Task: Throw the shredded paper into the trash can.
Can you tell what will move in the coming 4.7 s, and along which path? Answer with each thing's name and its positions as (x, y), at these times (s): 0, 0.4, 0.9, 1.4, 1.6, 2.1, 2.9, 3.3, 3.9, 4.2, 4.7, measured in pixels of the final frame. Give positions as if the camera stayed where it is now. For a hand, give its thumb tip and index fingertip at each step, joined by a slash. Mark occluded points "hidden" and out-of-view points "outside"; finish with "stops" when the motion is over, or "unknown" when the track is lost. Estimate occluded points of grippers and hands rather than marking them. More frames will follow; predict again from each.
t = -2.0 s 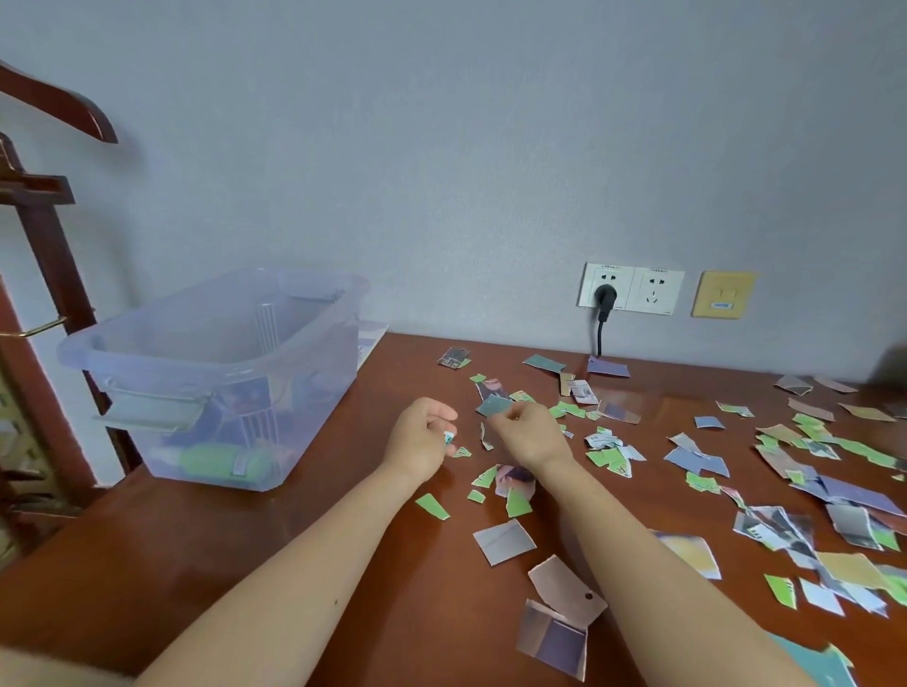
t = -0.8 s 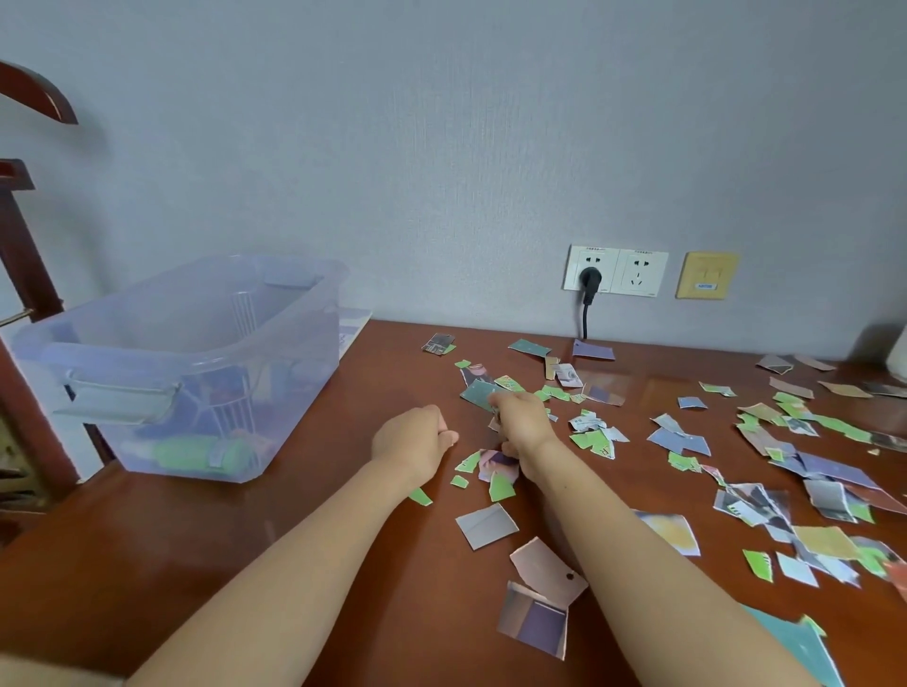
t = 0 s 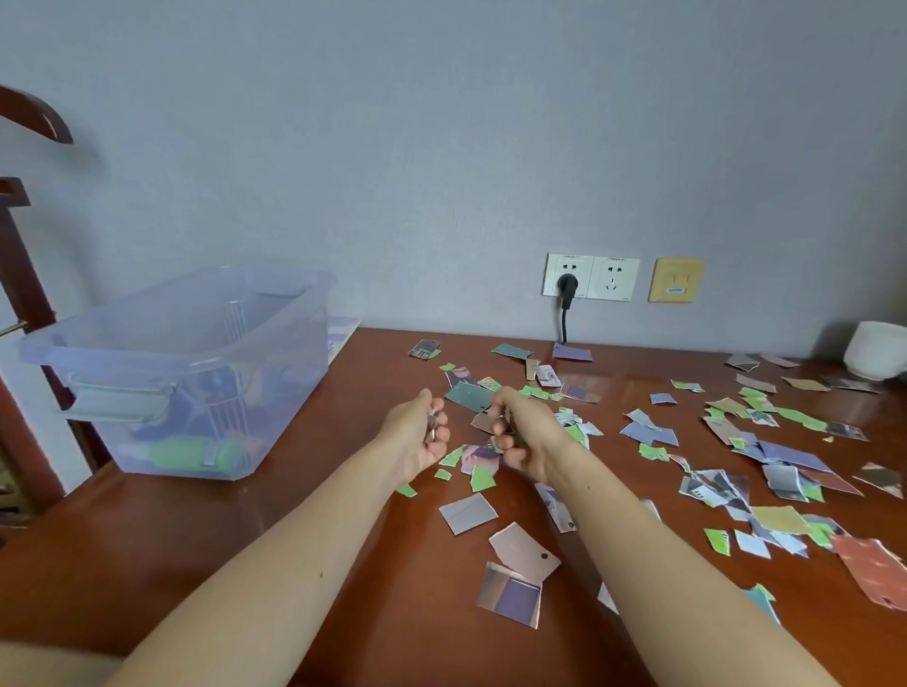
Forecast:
bunch of green and pink paper scraps: (479, 465) (479, 465) (480, 465) (483, 423) (487, 414) (496, 416) (490, 431) (417, 416) (67, 573) outside outside
gray square paper scrap: (468, 514) (468, 514) (468, 514) (468, 514) (468, 514) (468, 514) (464, 508) (381, 433) outside outside outside
left hand: (431, 394)/(446, 407) (462, 431)/(455, 432) (457, 450)/(450, 474) (446, 421)/(443, 440) (433, 429)/(445, 439) (442, 440)/(443, 465) (475, 506)/(434, 501) (381, 420)/(371, 442) outside/(7, 640) outside outside
right hand: (492, 406)/(493, 416) (470, 451)/(473, 437) (471, 479)/(485, 468) (482, 412)/(497, 424) (484, 412)/(479, 413) (498, 425)/(486, 420) (498, 434)/(496, 438) (417, 404)/(419, 426) (27, 557)/(17, 597) outside outside

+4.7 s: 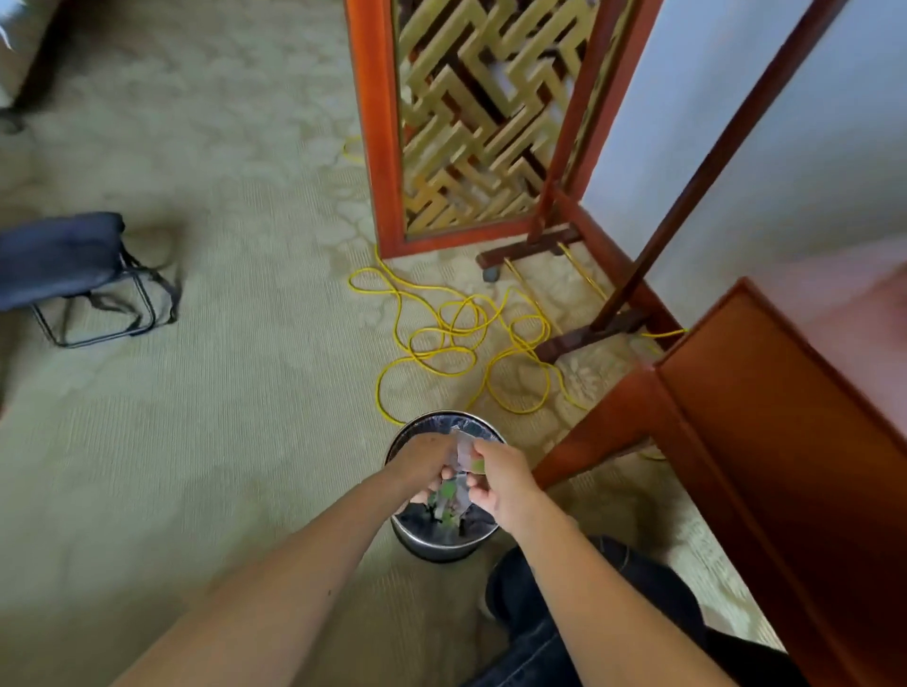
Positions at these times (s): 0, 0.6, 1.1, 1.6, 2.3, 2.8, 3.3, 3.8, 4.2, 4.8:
bunch of green and pink paper scraps: (469, 459) (448, 504) (448, 504) (448, 504) (448, 504) hidden hidden hidden hidden hidden
left hand: (458, 438)/(458, 462) (428, 411)/(433, 442) (490, 458)/(482, 464) (473, 444)/(466, 471) (559, 377)/(580, 370) outside unknown
right hand: (473, 450)/(467, 454) (494, 435)/(472, 455) (494, 418)/(468, 435) (503, 410)/(474, 428) (611, 388)/(602, 370) unknown

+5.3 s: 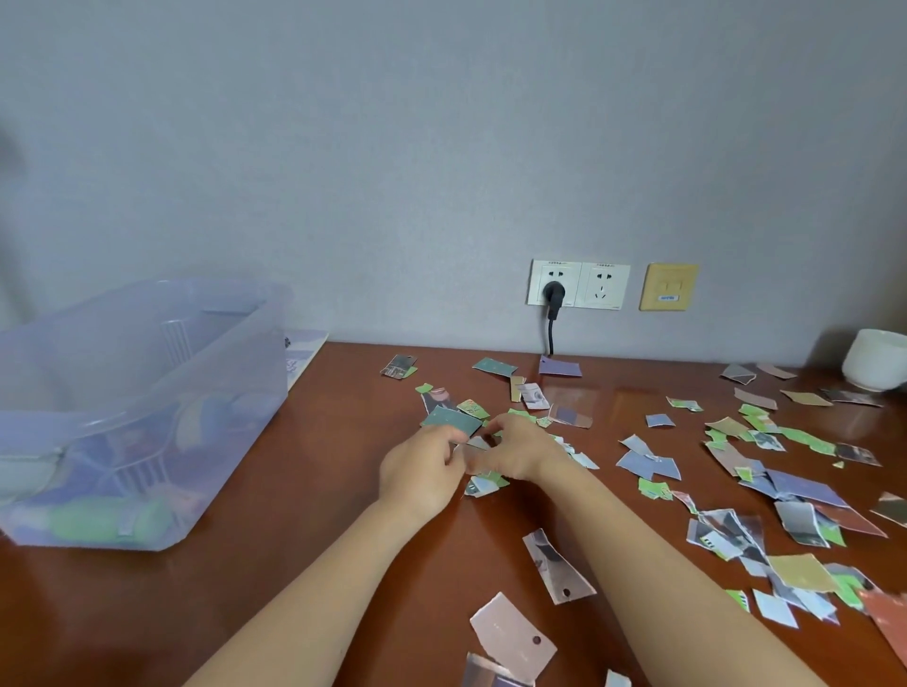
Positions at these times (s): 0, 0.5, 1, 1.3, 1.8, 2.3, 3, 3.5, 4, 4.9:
bunch of teal and mixed paper scraps: (452, 421) (452, 421) (452, 434) (449, 424) (450, 420) (455, 410) (401, 397) (404, 402) (437, 420) (427, 426)
left hand: (458, 439)/(465, 426) (461, 437)/(468, 429) (462, 396)/(469, 404) (423, 403)/(438, 397) (424, 395)/(428, 396) (423, 385)/(425, 393) (398, 397)/(404, 387) (393, 385)/(405, 377) (436, 397)/(448, 392) (426, 404)/(442, 398)
right hand: (458, 464)/(480, 438) (475, 462)/(483, 466) (442, 416)/(440, 421) (446, 403)/(467, 394) (427, 432)/(464, 421) (449, 404)/(463, 417) (423, 401)/(459, 399) (434, 381)/(434, 400) (443, 394)/(442, 401) (455, 438)/(472, 423)

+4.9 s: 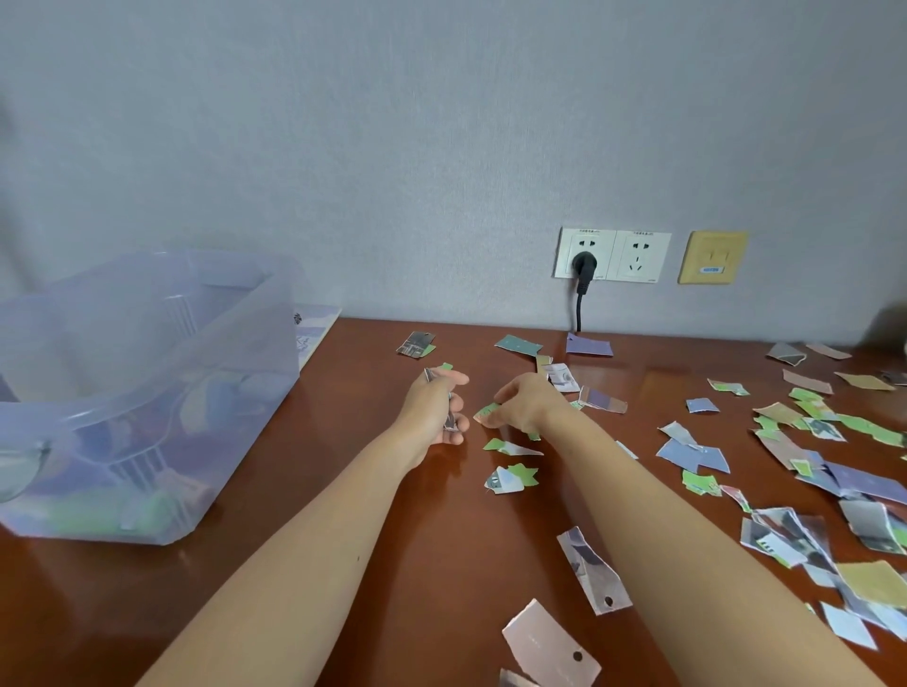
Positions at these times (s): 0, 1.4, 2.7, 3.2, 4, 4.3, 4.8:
bunch of teal and mixed paper scraps: (448, 411) (467, 399) (492, 422) (492, 427) (494, 429) (450, 407) (133, 599)
left hand: (447, 387)/(464, 381) (503, 397)/(482, 409) (500, 444)/(487, 430) (499, 442)/(487, 441) (500, 441)/(486, 440) (478, 411)/(483, 417) (187, 513)/(189, 541)
right hand: (478, 423)/(495, 407) (488, 425)/(497, 419) (509, 459)/(506, 453) (510, 461)/(510, 455) (506, 452)/(509, 454) (493, 413)/(512, 431) (207, 536)/(182, 568)

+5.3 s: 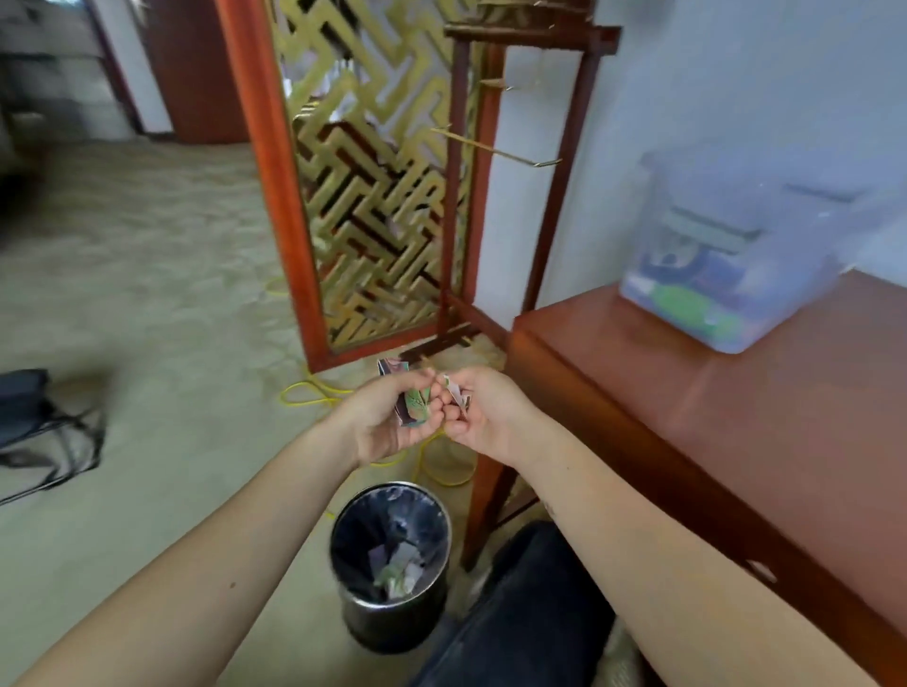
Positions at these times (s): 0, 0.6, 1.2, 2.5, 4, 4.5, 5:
bunch of teal and mixed paper scraps: (415, 399) (379, 514) (383, 537) hidden hidden hidden hidden
left hand: (433, 384)/(439, 383) (382, 486)/(387, 495) (363, 500)/(370, 521) outside outside outside outside
right hand: (445, 387)/(437, 392) (393, 491)/(383, 496) (409, 501)/(402, 513) outside outside outside outside

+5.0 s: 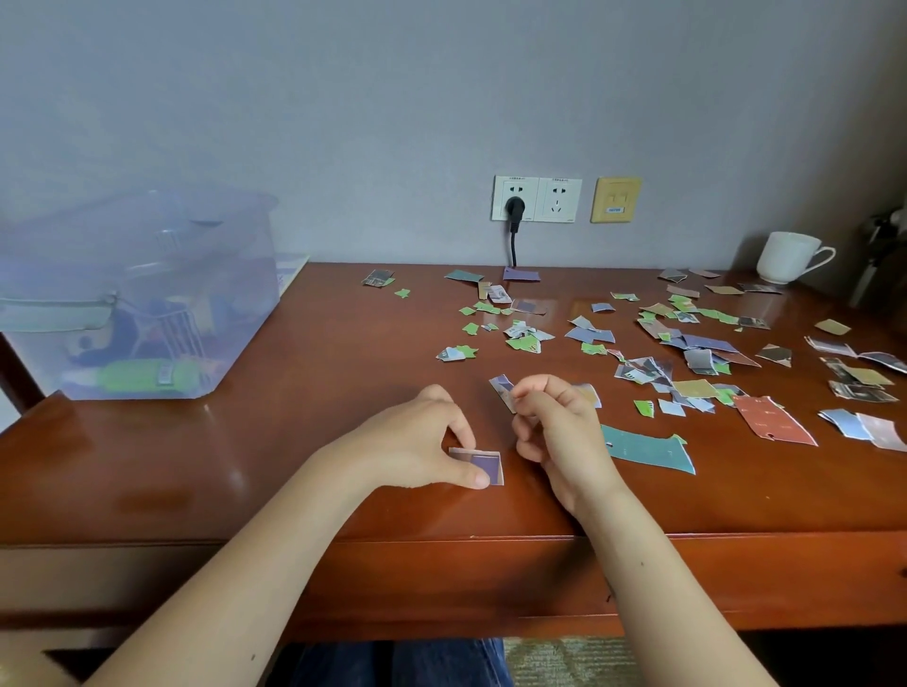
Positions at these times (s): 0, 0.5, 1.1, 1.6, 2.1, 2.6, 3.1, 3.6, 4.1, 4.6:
purple and brown paper scrap: (478, 466) (472, 408) (475, 388) (472, 417) (473, 418) (467, 404) (443, 340) (458, 350) (454, 327) (430, 326)
pink paper tag with hole: hidden hidden hidden hidden hidden hidden hidden (381, 362) (395, 347) (411, 330)
long gray-purple paper strip: (503, 390) (503, 390) (505, 387) (501, 382) (502, 383) (495, 364) (488, 318) (463, 344) (457, 334) (432, 325)
left hand: (490, 472)/(475, 444) (455, 387)/(471, 387) (460, 354)/(468, 374) (493, 382)/(494, 368) (488, 382)/(476, 377) (480, 368)/(481, 369) (427, 309)/(437, 313) (451, 332)/(453, 323) (436, 301)/(446, 292) (394, 290)/(414, 284)
right hand: (523, 407)/(507, 399) (516, 376)/(513, 385) (510, 403)/(509, 413) (495, 388)/(506, 392) (492, 386)/(530, 383) (495, 372)/(497, 384) (487, 315)/(494, 343) (480, 345)/(459, 349) (464, 338)/(449, 327) (435, 335)/(427, 341)

